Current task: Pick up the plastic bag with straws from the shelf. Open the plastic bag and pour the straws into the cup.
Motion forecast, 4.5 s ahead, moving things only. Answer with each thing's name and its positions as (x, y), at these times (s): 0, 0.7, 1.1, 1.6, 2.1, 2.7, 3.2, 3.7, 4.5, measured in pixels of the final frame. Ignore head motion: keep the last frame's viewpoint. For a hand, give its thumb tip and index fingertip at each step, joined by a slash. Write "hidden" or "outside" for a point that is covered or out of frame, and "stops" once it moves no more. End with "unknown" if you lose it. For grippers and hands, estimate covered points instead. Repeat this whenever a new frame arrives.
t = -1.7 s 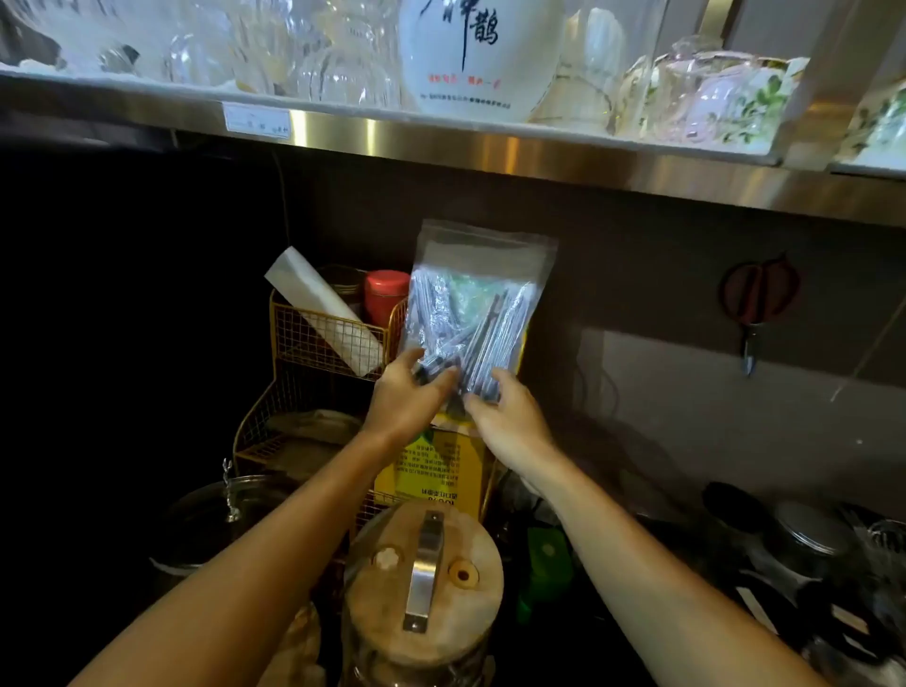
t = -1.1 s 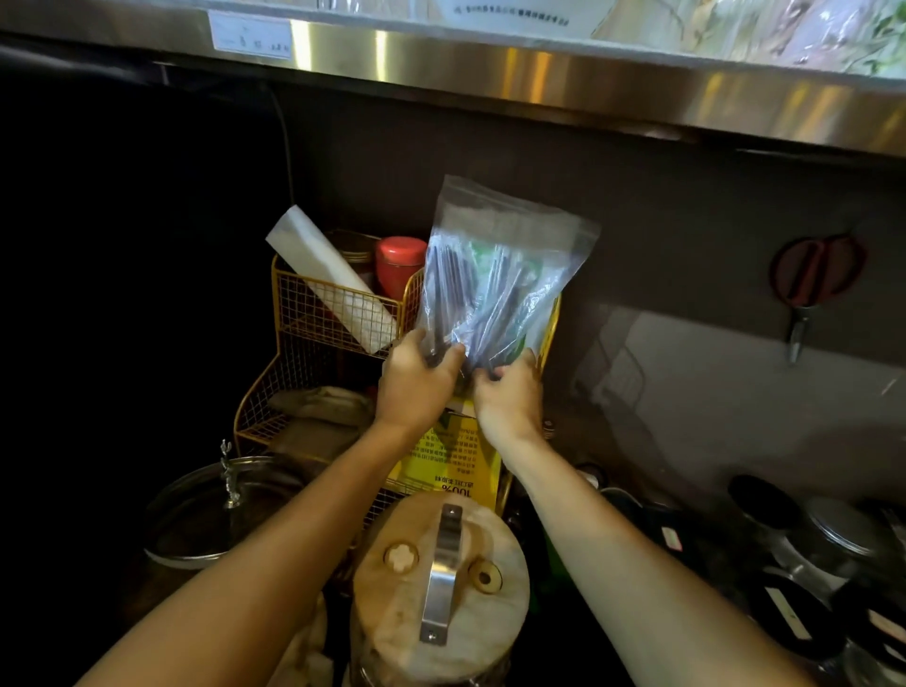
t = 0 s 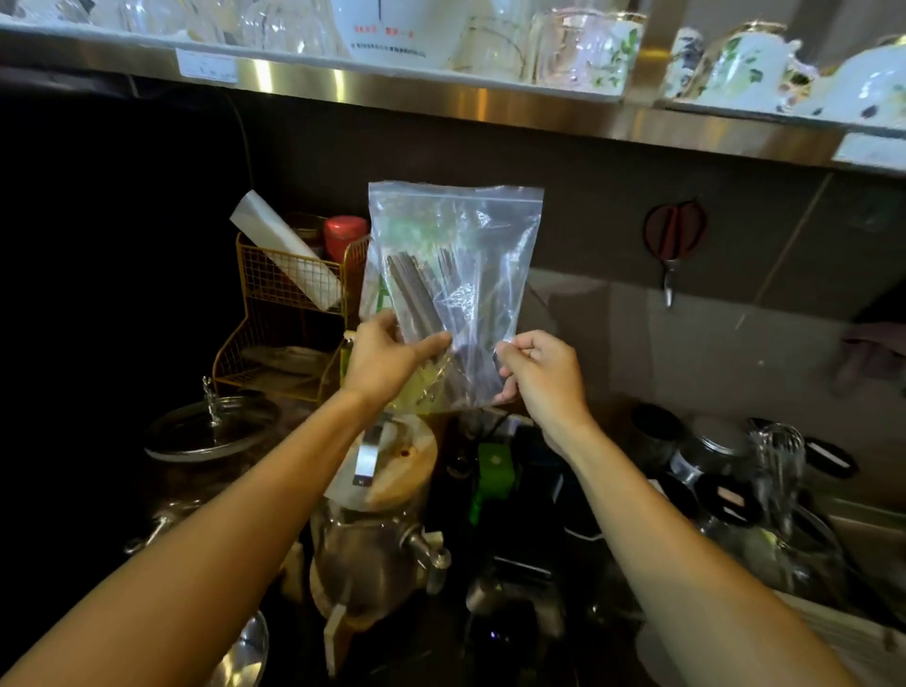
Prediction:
clear plastic zip bag: (453, 290) (712, 483) (758, 611) outside outside outside outside outside outside
bunch of wrapped brown straws: (442, 314) (695, 520) (744, 647) outside outside outside hidden hidden outside
left hand: (448, 344)/(433, 332) (681, 553)/(666, 511) (731, 671)/(715, 624) outside outside outside outside outside outside
right hand: (506, 351)/(506, 365) (756, 574)/(759, 556) outside outside outside outside outside outside outside

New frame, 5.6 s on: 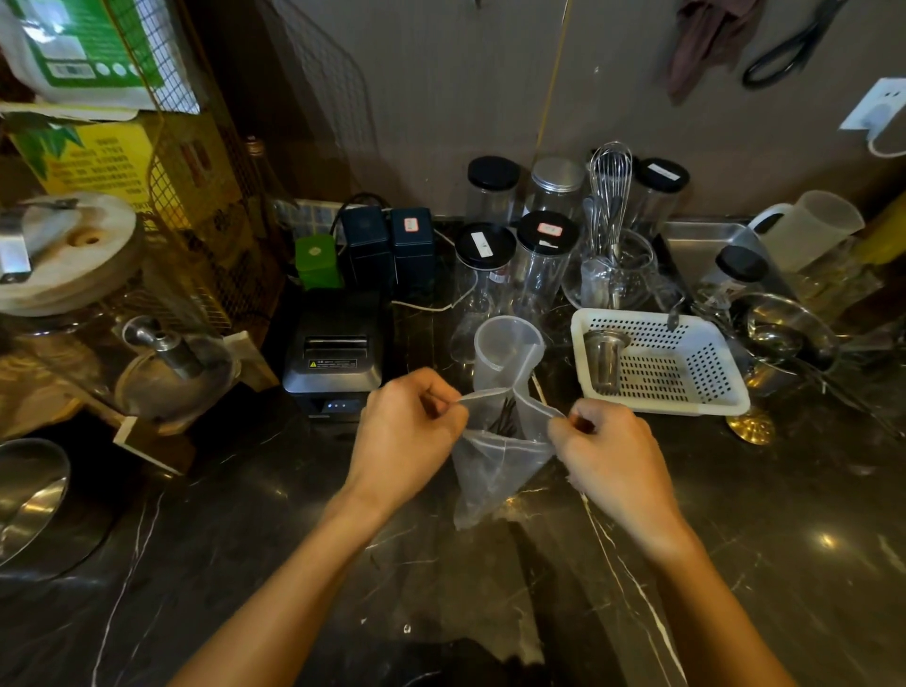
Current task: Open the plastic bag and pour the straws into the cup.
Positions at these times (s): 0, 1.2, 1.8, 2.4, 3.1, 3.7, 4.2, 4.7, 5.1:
clear plastic zip bag: (501, 439) (497, 435) (499, 431) (526, 394) (570, 395) (572, 295) (610, 278) (587, 258) (561, 251)
bunch of wrapped brown straws: (504, 422) (497, 435) (497, 426) (523, 394) (555, 413) (598, 340) (633, 301) (619, 271) (588, 263)
left hand: (459, 409)/(463, 408) (477, 382)/(479, 383) (470, 370)/(474, 360) (470, 337)/(475, 321) (509, 306)/(544, 286) (497, 232)/(512, 218) (502, 260)/(508, 256) (484, 293)/(490, 284) (469, 311)/(474, 301)
right hand: (547, 421)/(555, 442) (532, 381)/(547, 400) (554, 456)/(550, 457) (475, 510)/(490, 480) (542, 450)/(528, 448) (630, 376)/(611, 368) (708, 316)/(691, 315) (706, 250)/(691, 244) (676, 224)/(664, 219)

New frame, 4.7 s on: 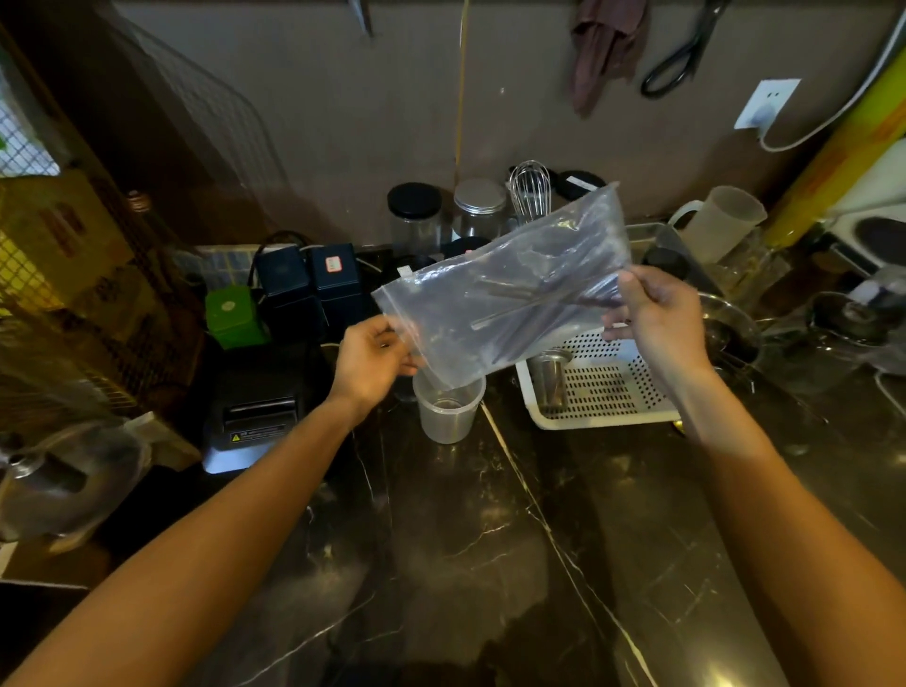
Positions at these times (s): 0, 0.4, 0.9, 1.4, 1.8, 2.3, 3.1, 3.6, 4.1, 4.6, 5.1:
clear plastic zip bag: (512, 290) (486, 286) (471, 288) (460, 278) (471, 274) (471, 260) (464, 252) (475, 259) (469, 248) (464, 234) (453, 233)
bunch of wrapped brown straws: (545, 300) (517, 294) (494, 292) (467, 300) (474, 304) (468, 301) (462, 296) (470, 301) (458, 302) (457, 302) (444, 330)
left hand: (412, 338)/(419, 326) (400, 357)/(405, 345) (392, 362)/(396, 360) (390, 361)/(394, 360) (408, 366)/(413, 359) (404, 352)/(410, 348) (401, 349)/(406, 341) (431, 357)/(425, 341) (416, 343)/(417, 332) (417, 330)/(422, 320) (409, 330)/(413, 324)
right hand: (626, 273)/(611, 266) (593, 251)/(581, 245) (563, 236)/(554, 217) (549, 220)/(536, 200) (560, 212)/(545, 197) (565, 194)/(549, 181) (562, 183)/(546, 169) (570, 185)/(552, 183) (576, 188)/(559, 185) (571, 165)/(550, 156) (553, 158)/(533, 149)

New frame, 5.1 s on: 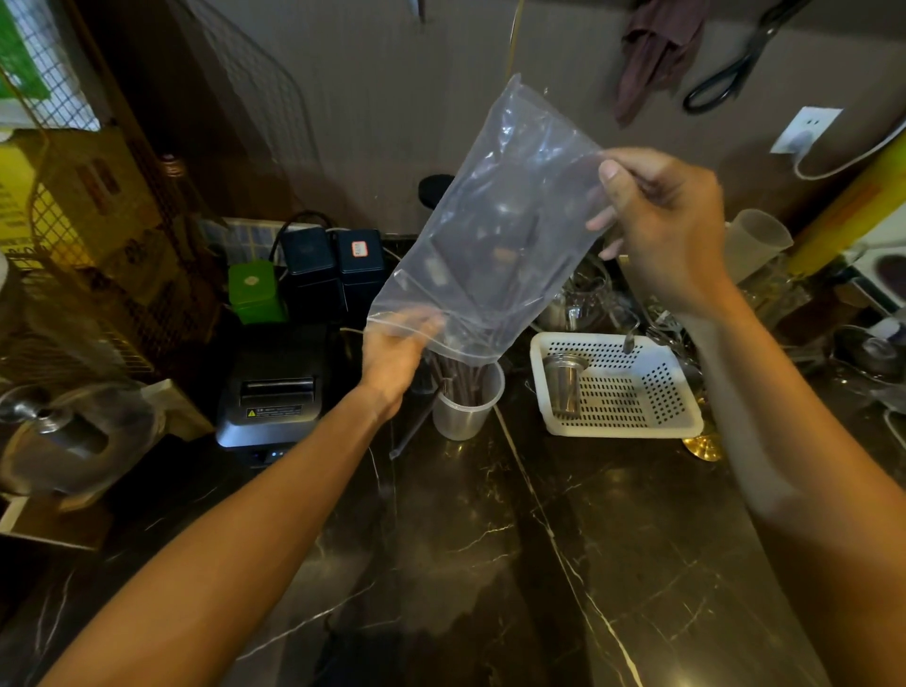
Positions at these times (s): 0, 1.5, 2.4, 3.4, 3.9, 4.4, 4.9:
clear plastic zip bag: (495, 229) (509, 196) (509, 207) (639, 373) (799, 589) (798, 623) (739, 594)
bunch of wrapped brown straws: (470, 326) (459, 370) stops
left hand: (436, 323)/(439, 316) (432, 308)/(434, 300) (433, 313)/(437, 305) (423, 302)/(452, 308) (576, 470)/(583, 454) (606, 514)/(607, 504) (583, 476)/(587, 469)
right hand: (612, 163)/(592, 152) (648, 113)/(622, 110) (642, 129)/(617, 119) (694, 250)/(677, 277) (766, 533)/(758, 551) (787, 651)/(778, 653) (768, 585)/(771, 582)

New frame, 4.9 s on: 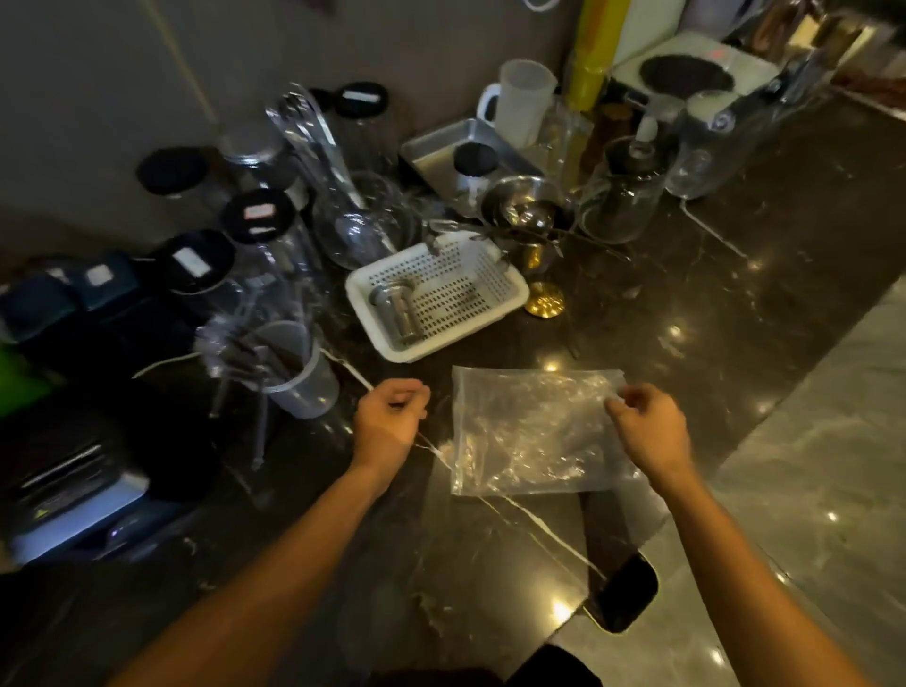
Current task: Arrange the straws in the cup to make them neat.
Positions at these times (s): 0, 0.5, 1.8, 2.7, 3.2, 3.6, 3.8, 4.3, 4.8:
clear plastic zip bag: (541, 431) (364, 470) stops
bunch of wrapped brown straws: (248, 354) (248, 354) (248, 354) (248, 354) (248, 354) (248, 354) (248, 354) (257, 356) (244, 378)
translucent plastic cup: (293, 371) (293, 371) (293, 371) (293, 371) (293, 371) (293, 371) (288, 375) (306, 390) (279, 425)
single wrapped brown straw: (222, 385) hidden (151, 327) (264, 376) (219, 315) (233, 276) (250, 265) (267, 303) hidden
left hand: (424, 392)/(424, 384) (193, 387)/(191, 378) (185, 414)/(185, 393) (265, 440)/(280, 424) (226, 383)/(234, 380) (149, 307)/(212, 326) (270, 375)/(287, 397) (256, 380)/(251, 377) (241, 407)/(241, 393)
right hand: (611, 399)/(615, 395) (320, 371)/(319, 382) (211, 400)/(223, 427) (251, 358)/(257, 378) (252, 333)/(213, 277) (230, 265)/(235, 275) (242, 259)/(264, 291) (251, 314)/(278, 331) (256, 394)/(280, 397)

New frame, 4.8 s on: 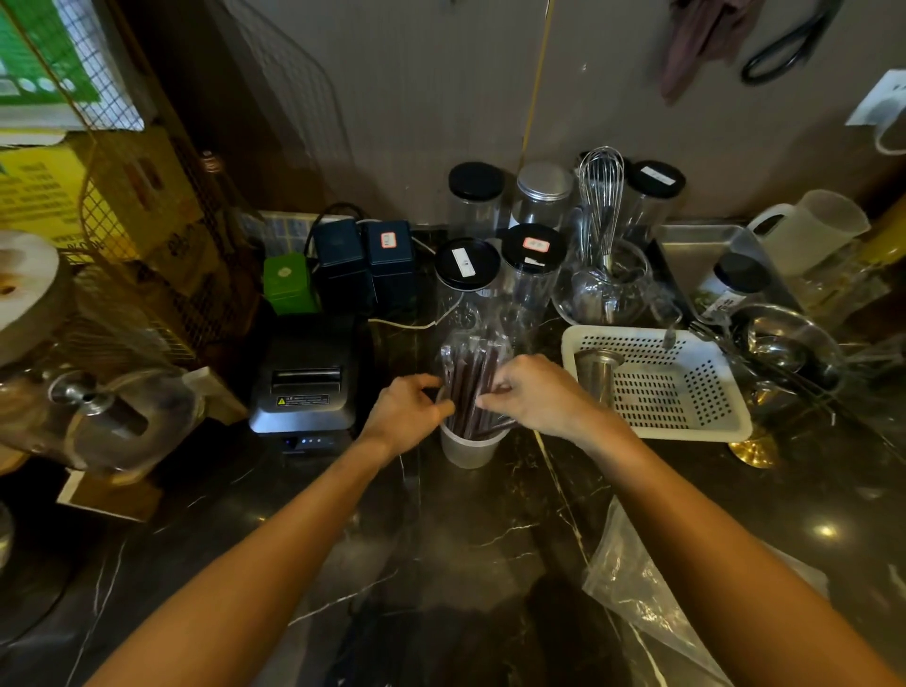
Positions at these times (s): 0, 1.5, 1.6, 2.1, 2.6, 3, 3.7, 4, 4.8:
bunch of wrapped brown straws: (473, 382) (457, 393) (461, 394) (458, 394) (459, 391) (468, 387) stops
left hand: (452, 402)/(453, 389) (457, 382)/(447, 356) (457, 379)/(450, 356) (459, 387)/(452, 354) (475, 399)/(453, 355) (472, 382)/(466, 376) (456, 386)/(460, 362) (475, 376)/(469, 362) (448, 381)/(451, 365)
right hand: (475, 401)/(493, 415) (479, 373)/(478, 375) (492, 364)/(487, 364) (473, 368)/(478, 325) (477, 361)/(484, 338) (499, 376)/(510, 368) (500, 381)/(489, 379) (484, 369)/(484, 371) (503, 373)/(508, 387)

